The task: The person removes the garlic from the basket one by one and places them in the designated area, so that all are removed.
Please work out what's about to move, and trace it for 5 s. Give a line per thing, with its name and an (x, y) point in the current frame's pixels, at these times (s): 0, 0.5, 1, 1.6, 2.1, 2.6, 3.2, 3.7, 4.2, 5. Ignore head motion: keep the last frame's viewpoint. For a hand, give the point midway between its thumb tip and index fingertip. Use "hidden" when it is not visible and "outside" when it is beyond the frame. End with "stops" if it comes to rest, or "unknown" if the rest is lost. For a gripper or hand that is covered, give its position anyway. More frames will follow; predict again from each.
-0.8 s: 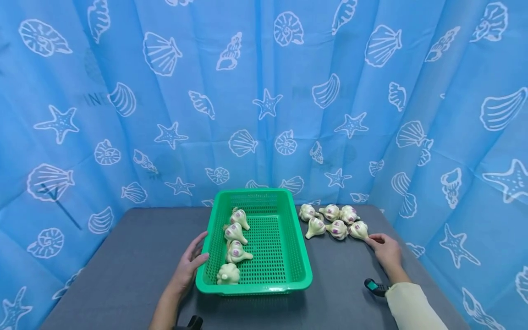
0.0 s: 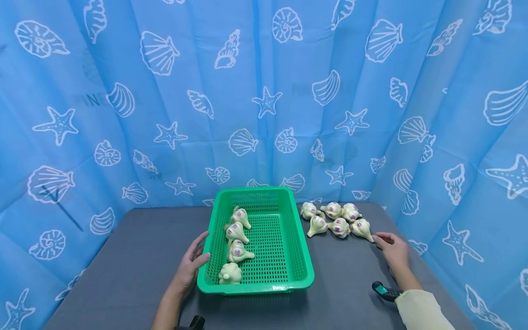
right hand: (381, 236) (377, 219) (350, 202) (309, 192) (278, 197) (261, 208) (246, 230) (237, 243) (237, 250) (238, 253)

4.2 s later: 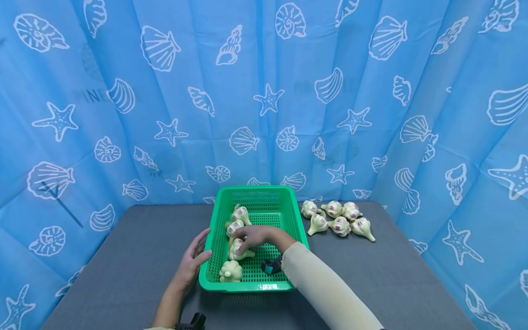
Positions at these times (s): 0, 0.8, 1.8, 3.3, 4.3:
garlic bulb: (238, 249) (239, 251) (240, 225) (305, 210) (317, 238)
right hand: (238, 248) (239, 251) (243, 222) (312, 208) (320, 235)

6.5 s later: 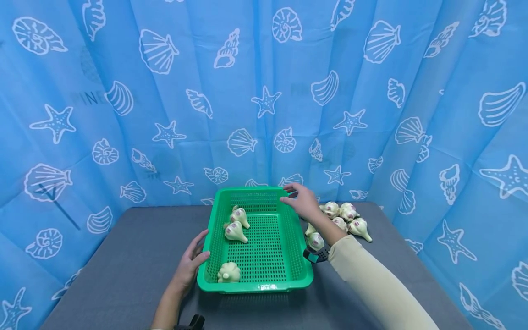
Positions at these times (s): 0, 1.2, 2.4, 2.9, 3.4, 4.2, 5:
garlic bulb: (234, 232) (234, 232) (237, 246) (239, 242) (248, 224) (259, 209) (291, 199)
right hand: (286, 194) (245, 220) (239, 246) (241, 243) (251, 225) (260, 210) (294, 199)

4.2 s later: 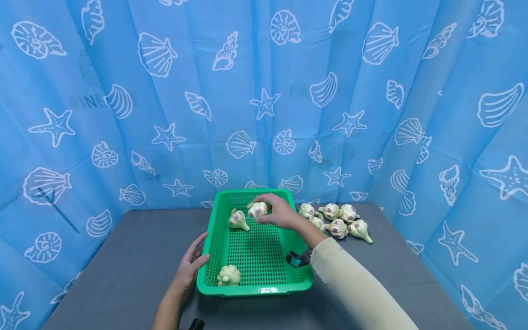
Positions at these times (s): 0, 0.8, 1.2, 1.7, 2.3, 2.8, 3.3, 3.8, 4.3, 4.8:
garlic bulb: (258, 211) (291, 201) (316, 211) (333, 230) (340, 246) stops
right hand: (260, 212) (294, 201) (318, 209) (333, 228) (342, 243) (342, 246) (345, 246) (351, 242) (346, 225) (329, 209)

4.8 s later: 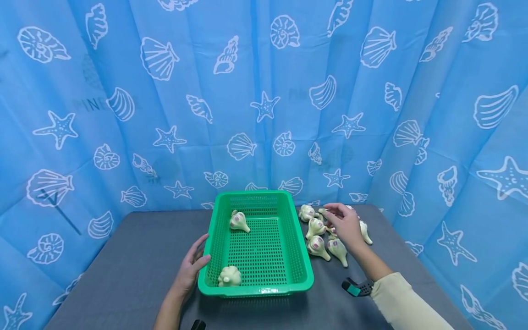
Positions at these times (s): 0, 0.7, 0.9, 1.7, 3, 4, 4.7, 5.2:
garlic bulb: (230, 277) (230, 277) (230, 277) (230, 277) (236, 278) (244, 277) (248, 256) (257, 246)
right hand: (328, 209) (280, 217) (267, 220) (241, 252) (233, 277) (240, 279) (245, 257) (253, 247)

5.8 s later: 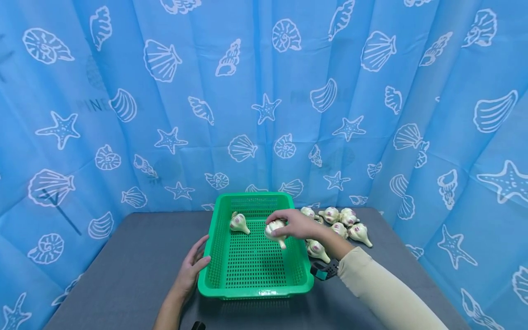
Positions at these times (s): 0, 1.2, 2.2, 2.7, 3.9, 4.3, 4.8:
garlic bulb: (276, 230) (333, 212) (361, 245) (361, 253) stops
right hand: (273, 230) (333, 207) (364, 240) (365, 247) (367, 249) (370, 248) (380, 247)

